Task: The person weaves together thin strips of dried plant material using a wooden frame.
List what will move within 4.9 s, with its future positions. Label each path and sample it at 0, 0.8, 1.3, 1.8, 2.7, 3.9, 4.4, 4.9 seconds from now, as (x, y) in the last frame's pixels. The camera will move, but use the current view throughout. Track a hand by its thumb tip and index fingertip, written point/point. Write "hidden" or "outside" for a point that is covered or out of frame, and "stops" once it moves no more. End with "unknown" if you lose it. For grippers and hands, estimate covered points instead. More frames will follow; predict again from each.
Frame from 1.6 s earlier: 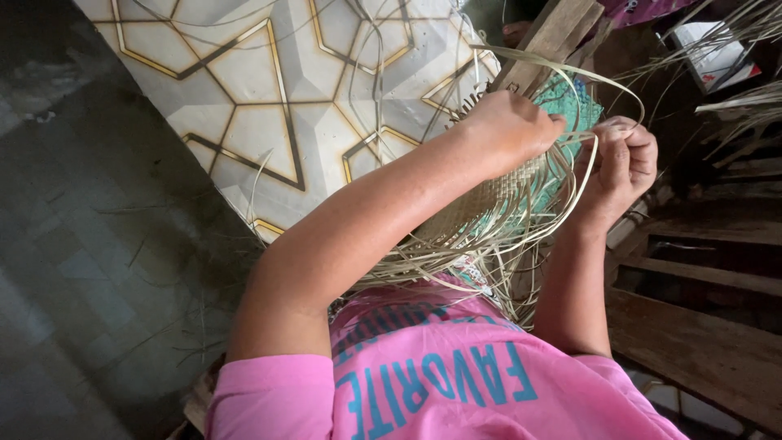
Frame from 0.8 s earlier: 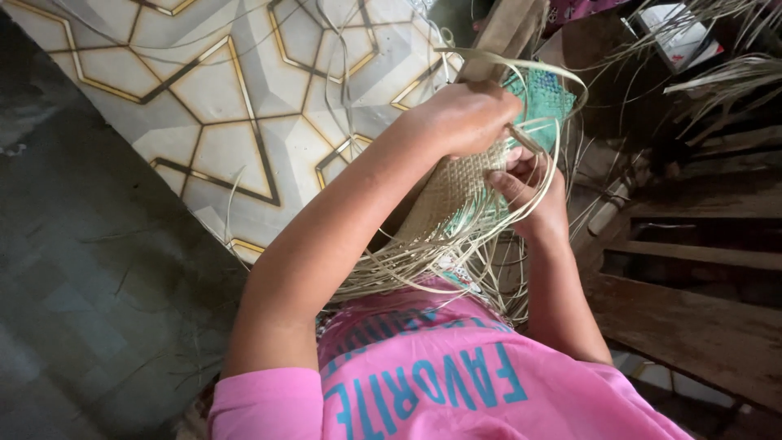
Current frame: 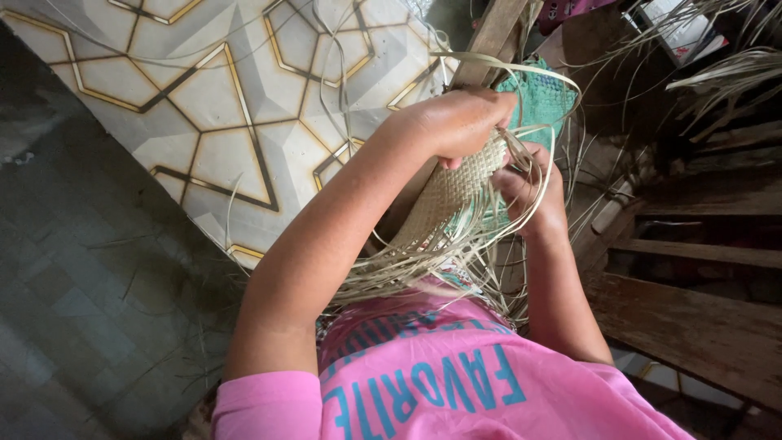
woven straw piece with loose strands: (457, 196) (456, 183) (464, 148) (463, 149) (462, 164) (465, 162) (468, 160) (467, 153)
left hand: (473, 129)/(494, 127) (470, 117)/(485, 114) (446, 196)/(464, 175) (456, 201)/(473, 171) (423, 191)/(442, 159) (437, 198)/(449, 155) (439, 204)/(457, 152) (440, 205)/(474, 169)
right hand: (493, 170)/(513, 156) (486, 164)/(504, 154) (483, 156)/(483, 158) (469, 143)/(469, 146) (471, 145)/(465, 140) (476, 156)/(469, 144) (475, 160)/(467, 143) (484, 158)/(474, 166)

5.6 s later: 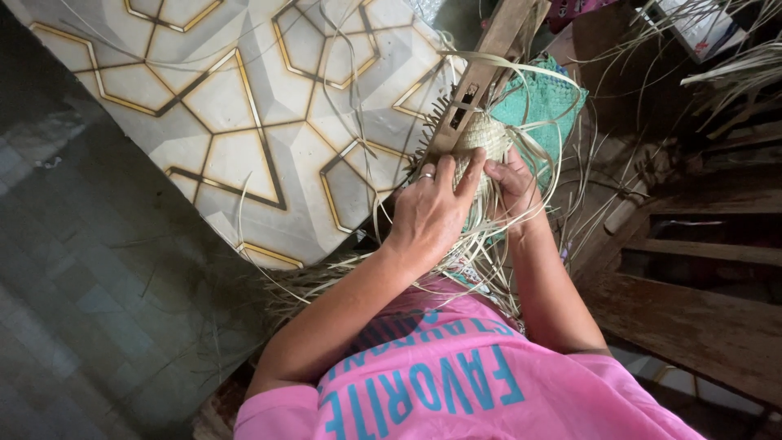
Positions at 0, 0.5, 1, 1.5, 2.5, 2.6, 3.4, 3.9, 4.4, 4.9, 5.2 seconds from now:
woven straw piece with loose strands: (485, 147) (480, 157) (427, 201) (362, 231) (347, 241) (337, 243) (300, 288) (303, 260) (294, 269) (295, 262) (294, 263)
wooden weaving frame: (472, 93) (472, 93) (472, 93) (472, 93) (338, 106) (317, 114) (242, 287) stops
left hand: (453, 190)/(484, 147) (458, 206)/(469, 168) (364, 332)/(340, 252) (164, 391)/(117, 351) (327, 227)/(335, 210) (298, 234)/(298, 214) (271, 269)/(251, 249) (290, 222)/(263, 186) (251, 249)/(247, 236) (267, 195)/(263, 195) (261, 210)/(263, 214)
right hand: (484, 161)/(484, 132) (486, 160)/(483, 130) (469, 186)/(475, 193) (417, 224)/(390, 192) (372, 230)/(377, 203) (372, 228)/(370, 196) (399, 223)/(388, 225) (344, 225)/(349, 213) (320, 258)/(323, 240) (320, 290)/(295, 262) (359, 342)/(320, 300)

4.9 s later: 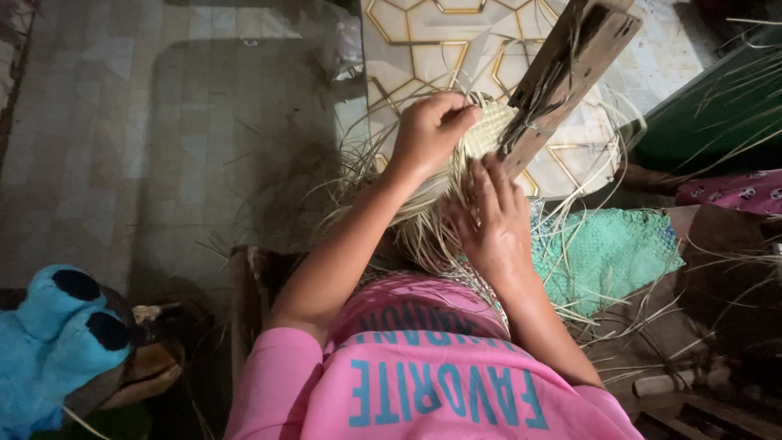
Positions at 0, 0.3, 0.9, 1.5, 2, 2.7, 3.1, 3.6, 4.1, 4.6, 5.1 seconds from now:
left hand: (475, 117)/(468, 117) (473, 118)/(467, 124) (474, 113)/(463, 108) (468, 107)/(459, 102) (472, 114)/(470, 106) (460, 112)/(459, 106) (465, 122)/(468, 112) (474, 129)/(474, 116) (466, 126)/(475, 117) (462, 128)/(475, 111) (452, 127)/(457, 109)
right hand: (454, 203)/(472, 162) (435, 269)/(449, 208) (525, 306)/(530, 300) (518, 214)/(518, 192) (462, 192)/(459, 164) (457, 198)/(471, 161) (469, 144)/(481, 136) (469, 160)/(479, 151) (461, 182)/(461, 165) (453, 200)/(463, 192) (494, 186)/(494, 175)

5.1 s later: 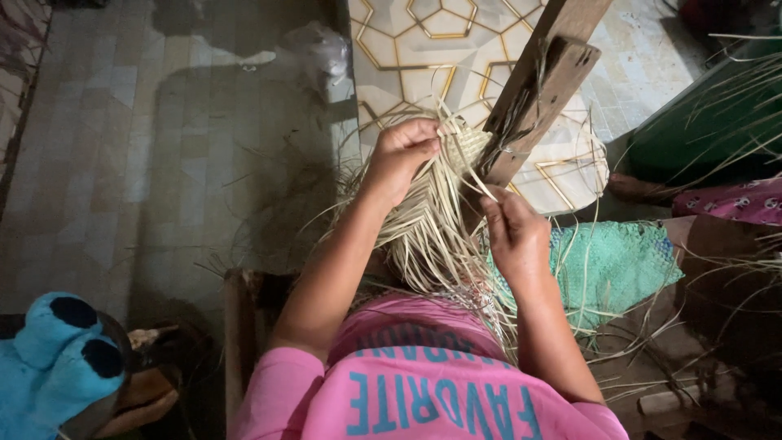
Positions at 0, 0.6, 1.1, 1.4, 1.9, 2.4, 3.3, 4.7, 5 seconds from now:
woven straw piece with loose strands: (437, 193) (449, 198) (461, 193) (449, 194) (443, 191) (442, 185) (457, 181) stops
wooden weaving frame: (538, 104) (538, 104) (555, 112) (539, 109) (539, 102) (530, 136) stops
left hand: (438, 148)/(442, 131) (475, 145)/(467, 149) (486, 155)/(475, 150) (483, 154)/(477, 146) (468, 153)/(462, 149) (451, 138)/(442, 146) (445, 145)/(439, 135) (425, 162)/(436, 156) (418, 169)/(433, 161)
right hand: (481, 204)/(481, 194) (497, 182)/(543, 155) (503, 181)/(526, 156) (483, 177)/(525, 140) (479, 178)/(533, 138) (491, 111)/(469, 73) (481, 133)/(434, 93) (475, 134)/(426, 96) (479, 141)/(424, 100)

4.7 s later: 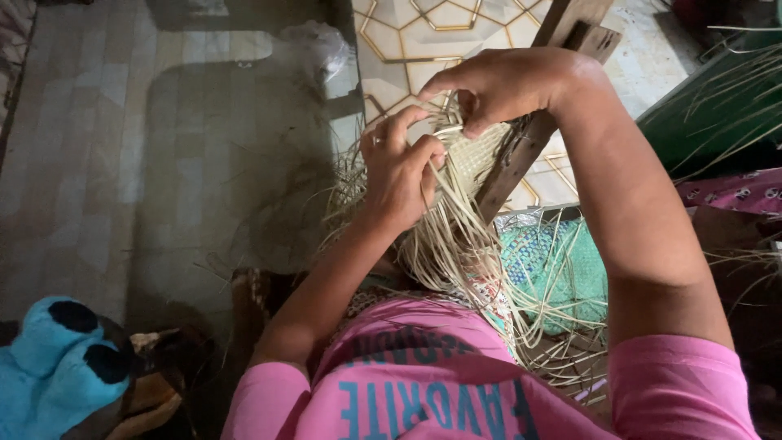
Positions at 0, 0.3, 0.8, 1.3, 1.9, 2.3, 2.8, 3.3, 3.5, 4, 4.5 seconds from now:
woven straw piece with loose strands: (457, 181) (458, 183) (458, 187) (455, 188) (447, 186) (457, 188) (456, 199) (448, 186) (442, 195) (438, 187) (449, 194)
wooden weaving frame: (530, 134) (530, 134) (530, 134) (530, 134) (530, 134) (530, 134) (560, 104) (572, 97) stops
left hand: (423, 165)/(435, 158) (417, 171)/(432, 164) (425, 163)/(432, 161) (420, 167)/(431, 161) (405, 177)/(422, 168) (403, 191)/(435, 159) (490, 119)/(503, 120) (460, 111)/(462, 88) (449, 144)/(465, 143) (441, 141)/(440, 125) (459, 153)/(463, 141)
right hand: (474, 136)/(424, 99) (478, 143)/(422, 102) (479, 145)/(426, 111) (481, 143)/(425, 116) (480, 141)/(426, 119) (526, 102)/(471, 47) (531, 134)/(557, 104) (526, 159)/(564, 131) (463, 194)/(475, 183) (453, 204)/(453, 175) (494, 170)/(478, 158)

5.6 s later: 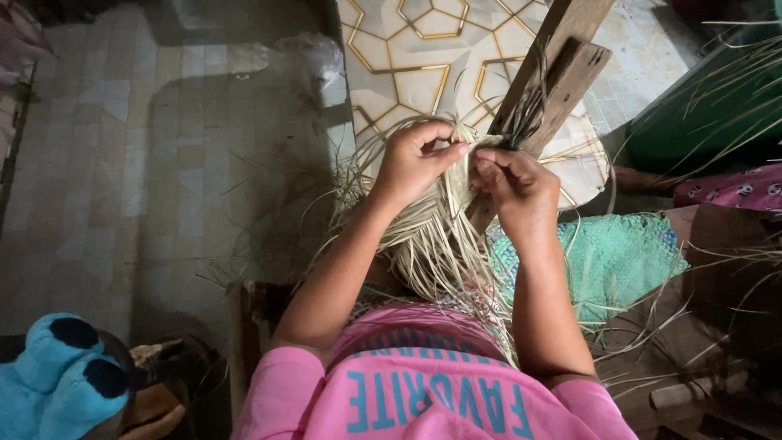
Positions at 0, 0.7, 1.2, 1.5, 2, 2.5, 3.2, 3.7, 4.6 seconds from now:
woven straw piece with loose strands: (442, 198) (445, 201) (447, 200) (448, 199) (444, 197) (454, 199) (446, 192) (452, 191) (456, 187)
left hand: (464, 151)/(458, 140) (466, 148)/(458, 146) (462, 149)/(458, 144) (472, 153)/(461, 144) (462, 149)/(458, 134) (476, 138)/(456, 157) (466, 138)/(464, 129) (460, 135)/(462, 124) (448, 128)/(453, 128)
right hand: (482, 162)/(481, 155) (479, 170)/(478, 148) (497, 142)/(496, 126) (482, 136)/(470, 131) (478, 137)/(463, 128) (376, 63)/(376, 64) (472, 139)/(473, 136) (487, 133)/(480, 126) (552, 104)/(561, 110)

